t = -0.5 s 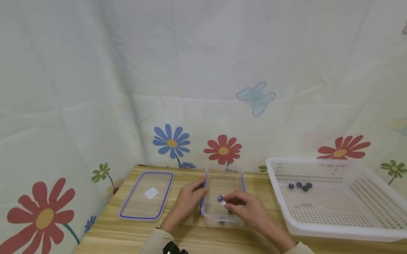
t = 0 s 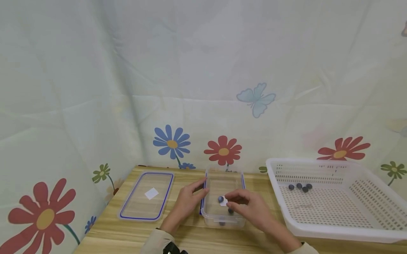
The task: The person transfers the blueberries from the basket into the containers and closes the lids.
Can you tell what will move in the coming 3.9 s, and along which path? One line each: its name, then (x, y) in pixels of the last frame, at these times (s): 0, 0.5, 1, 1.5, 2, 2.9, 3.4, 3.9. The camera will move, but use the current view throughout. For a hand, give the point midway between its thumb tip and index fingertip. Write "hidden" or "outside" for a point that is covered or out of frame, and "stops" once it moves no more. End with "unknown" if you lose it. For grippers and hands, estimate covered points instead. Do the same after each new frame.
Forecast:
right hand: (221, 199) (232, 184) (255, 167) (279, 160) (293, 158) (305, 162) (305, 170) (303, 178)

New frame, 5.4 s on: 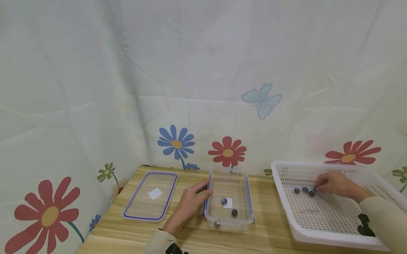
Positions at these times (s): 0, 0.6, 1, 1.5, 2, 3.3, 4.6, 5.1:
blueberry: (315, 189) (311, 169) (306, 162) (300, 157) (286, 167) (240, 190) (222, 217) (222, 217)
right hand: (308, 187) (305, 170) (301, 162) (296, 157) (282, 167) (236, 190) (225, 200) (226, 201)

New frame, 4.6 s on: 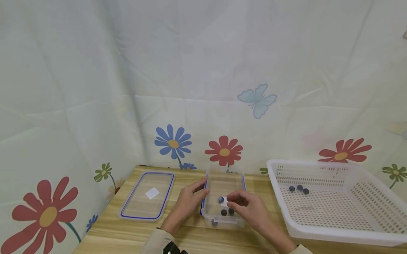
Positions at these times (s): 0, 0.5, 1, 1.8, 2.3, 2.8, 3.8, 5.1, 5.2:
right hand: (222, 198) (222, 199) (226, 191) (244, 168) (258, 168) (274, 163) (293, 168) (298, 187) (298, 188)

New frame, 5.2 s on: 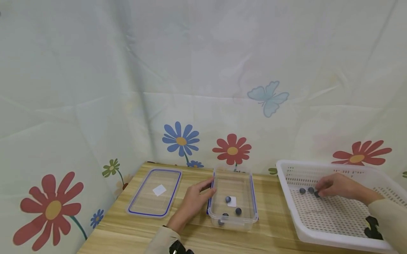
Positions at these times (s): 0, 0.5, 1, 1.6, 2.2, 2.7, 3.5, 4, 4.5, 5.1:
blueberry: (317, 193) (316, 193) (312, 184) (298, 176) (290, 172) (281, 177) (261, 188) (244, 191) (234, 197) (232, 199)
right hand: (309, 190) (308, 190) (304, 183) (291, 175) (284, 171) (276, 176) (256, 187) (240, 191) (229, 195) (228, 198)

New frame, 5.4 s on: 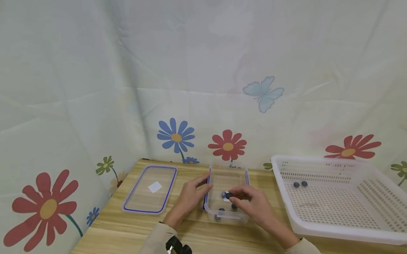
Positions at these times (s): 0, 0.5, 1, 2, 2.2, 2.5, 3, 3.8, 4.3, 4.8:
blueberry: (228, 195) (236, 207) (243, 219) stops
right hand: (224, 194) (224, 194) (228, 187) (249, 159) (253, 155) (260, 151) (273, 147) (286, 153) (293, 160) (295, 168)

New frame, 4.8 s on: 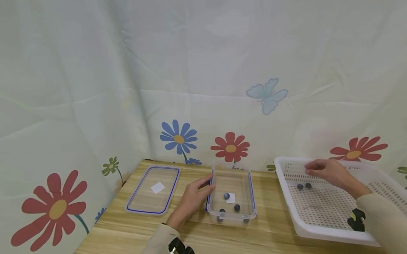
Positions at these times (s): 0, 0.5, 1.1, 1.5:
right hand: (299, 170) (300, 180) (300, 186) unknown

